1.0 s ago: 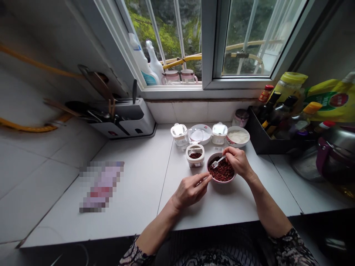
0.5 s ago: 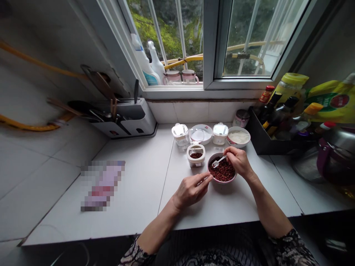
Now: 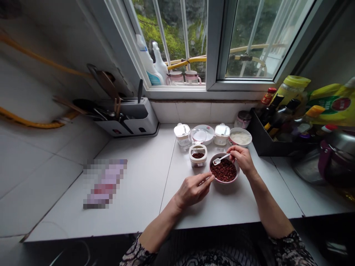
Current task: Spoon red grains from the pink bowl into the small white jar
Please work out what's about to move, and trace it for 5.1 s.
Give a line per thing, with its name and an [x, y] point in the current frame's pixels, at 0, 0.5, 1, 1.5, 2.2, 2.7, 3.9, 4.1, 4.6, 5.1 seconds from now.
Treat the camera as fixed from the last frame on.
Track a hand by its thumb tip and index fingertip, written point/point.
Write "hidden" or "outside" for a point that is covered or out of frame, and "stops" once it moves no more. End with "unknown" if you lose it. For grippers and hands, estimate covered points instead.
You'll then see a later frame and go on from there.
small white plastic spoon: [221, 159] [212, 149] [221, 158] [220, 165] [222, 161] [212, 149] [219, 163] stops
right hand: [230, 152]/[227, 153] [217, 147]/[213, 147] [230, 151]/[226, 153] [226, 158]/[223, 161] [229, 153]/[226, 155] [221, 145]/[217, 146] [225, 155]/[221, 159] [227, 154]/[223, 158] stops

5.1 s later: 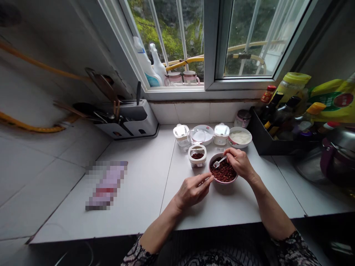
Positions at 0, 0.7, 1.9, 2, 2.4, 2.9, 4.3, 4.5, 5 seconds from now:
small white plastic spoon: [221, 161] [222, 158] [222, 159] [220, 161] [220, 160] [221, 158] [214, 149] [222, 160] [219, 164]
right hand: [228, 153]/[223, 157] [229, 151]/[227, 153] [229, 152]/[225, 155] [226, 153]/[223, 157] [226, 153]/[222, 157] [227, 151]/[225, 154] [223, 149]/[217, 150] [228, 152]/[224, 155] [224, 156]/[221, 160]

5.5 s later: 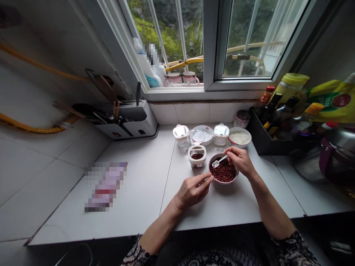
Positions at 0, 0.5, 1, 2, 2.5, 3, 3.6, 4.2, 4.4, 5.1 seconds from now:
small white plastic spoon: [220, 160] [220, 154] [204, 152] [221, 160] [219, 162] [220, 162] [220, 159] [221, 159] [221, 160] [209, 148]
right hand: [226, 152]/[225, 155] [226, 147]/[224, 149] [212, 152]/[207, 153] [226, 153]/[222, 157] [224, 155]/[221, 159] [225, 154]/[222, 158] [226, 151]/[224, 154] [226, 152]/[224, 156] [226, 152]/[224, 156] [216, 147]/[213, 147]

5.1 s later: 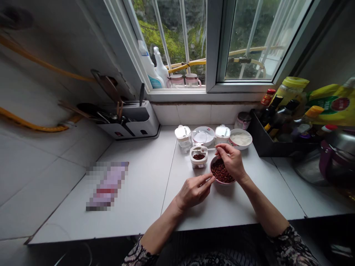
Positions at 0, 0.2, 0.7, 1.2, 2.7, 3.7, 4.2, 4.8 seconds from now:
small white plastic spoon: [211, 149] [205, 153] [222, 163] [221, 162] [221, 160] [224, 159] [221, 161] [221, 161]
right hand: [218, 147]/[214, 148] [214, 155]/[207, 156] [228, 157]/[224, 161] [228, 155]/[225, 158] [228, 154]/[226, 157] [230, 153]/[227, 156] [228, 154]/[224, 158] [228, 154]/[225, 158]

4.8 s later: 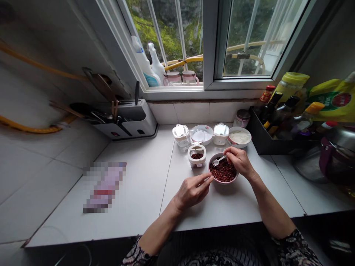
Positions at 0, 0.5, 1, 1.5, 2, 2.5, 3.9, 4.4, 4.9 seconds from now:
small white plastic spoon: [220, 160] [220, 157] [206, 150] [224, 154] [219, 163] [221, 162] [204, 154] [218, 164] [219, 162]
right hand: [227, 153]/[223, 157] [227, 151]/[226, 153] [214, 149]/[209, 150] [232, 149]/[229, 150] [226, 156]/[223, 160] [228, 154]/[224, 159] [213, 156]/[206, 157] [224, 157]/[220, 161] [227, 155]/[224, 158]

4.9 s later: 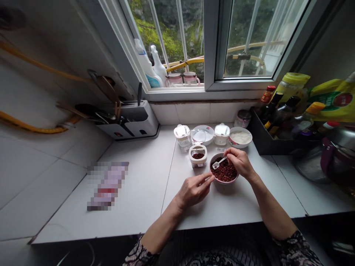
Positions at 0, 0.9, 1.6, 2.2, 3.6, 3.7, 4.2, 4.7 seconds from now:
small white plastic spoon: [220, 162] [206, 152] [224, 157] [221, 160] [206, 152] [204, 153] [221, 162] [222, 161]
right hand: [227, 154]/[225, 158] [215, 151]/[210, 151] [232, 149]/[228, 151] [228, 153]/[224, 155] [215, 150]/[210, 149] [213, 155]/[206, 155] [228, 153]/[224, 157] [229, 152]/[226, 155]

